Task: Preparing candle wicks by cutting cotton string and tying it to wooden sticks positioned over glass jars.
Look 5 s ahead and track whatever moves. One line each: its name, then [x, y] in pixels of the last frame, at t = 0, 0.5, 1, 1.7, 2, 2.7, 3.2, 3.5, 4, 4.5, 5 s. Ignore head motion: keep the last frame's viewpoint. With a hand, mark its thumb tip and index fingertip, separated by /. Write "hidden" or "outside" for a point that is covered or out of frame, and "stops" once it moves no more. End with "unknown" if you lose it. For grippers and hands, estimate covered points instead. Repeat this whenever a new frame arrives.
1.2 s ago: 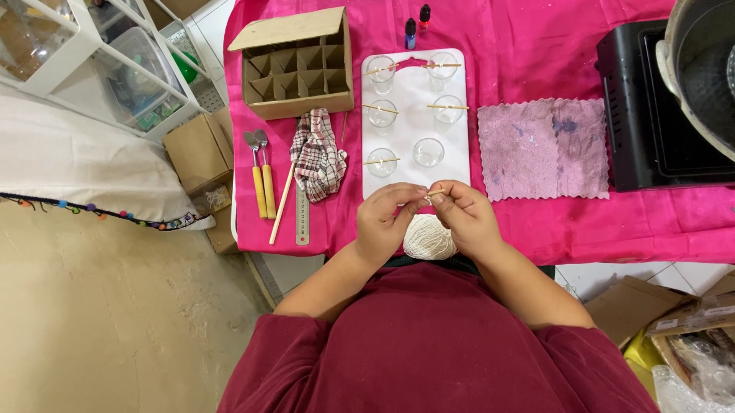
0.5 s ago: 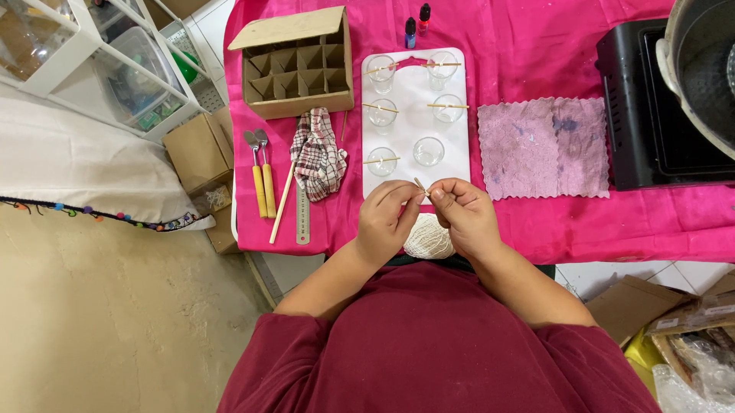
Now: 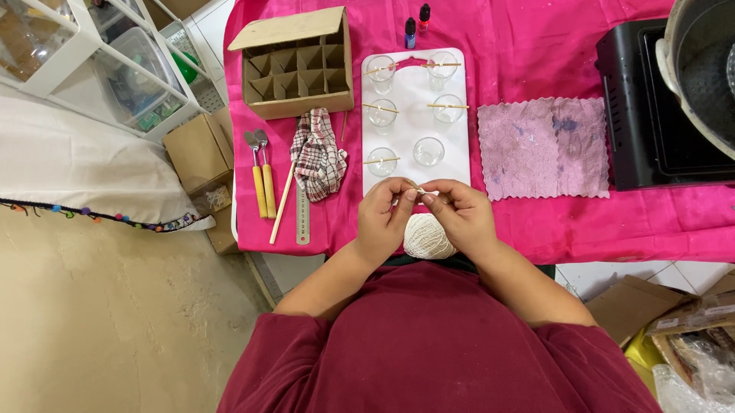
short wooden stick: [417, 188] [427, 193] [433, 185] [426, 183] [422, 193] [417, 198] [422, 191] [426, 203] [413, 193] stops
piece of white cotton string: [426, 193] [427, 196] [423, 190] [427, 190] [428, 192] [411, 197] [427, 196] [433, 205] [422, 194] stops
left hand: [411, 187]/[412, 193] [424, 193]/[424, 190] [413, 190]/[416, 191] [413, 184]/[414, 189] [416, 198]/[417, 199] [396, 194]/[394, 203] [391, 181]/[407, 182] [424, 203]/[420, 216] [421, 196]/[419, 200] [416, 193]/[424, 202] [414, 189]/[422, 199]
right hand: [422, 196]/[420, 185] [437, 192]/[436, 185] [440, 190]/[432, 187] [429, 193]/[428, 189] [426, 193]/[426, 188] [418, 205]/[413, 206] [428, 197]/[423, 196] [425, 209]/[421, 207] [417, 212]/[420, 208] [416, 210]/[422, 220] [419, 207]/[423, 220]

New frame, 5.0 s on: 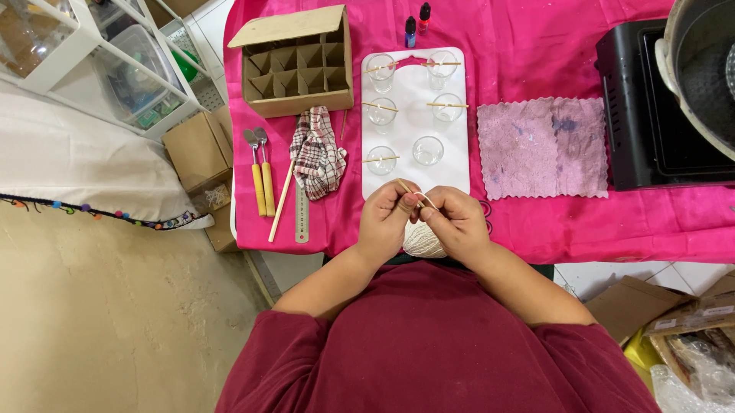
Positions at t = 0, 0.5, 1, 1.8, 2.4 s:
short wooden stick: [411, 193] [416, 188] [418, 198] [423, 202] [425, 202]
left hand: [414, 190]/[422, 199] [423, 199]/[418, 203] [420, 202]/[414, 209] [413, 203]/[410, 214] [418, 206]/[418, 210]
right hand: [419, 207]/[423, 220] [428, 204]/[434, 216] [437, 206]/[437, 219] [452, 204]/[448, 220] [451, 195]/[441, 214]

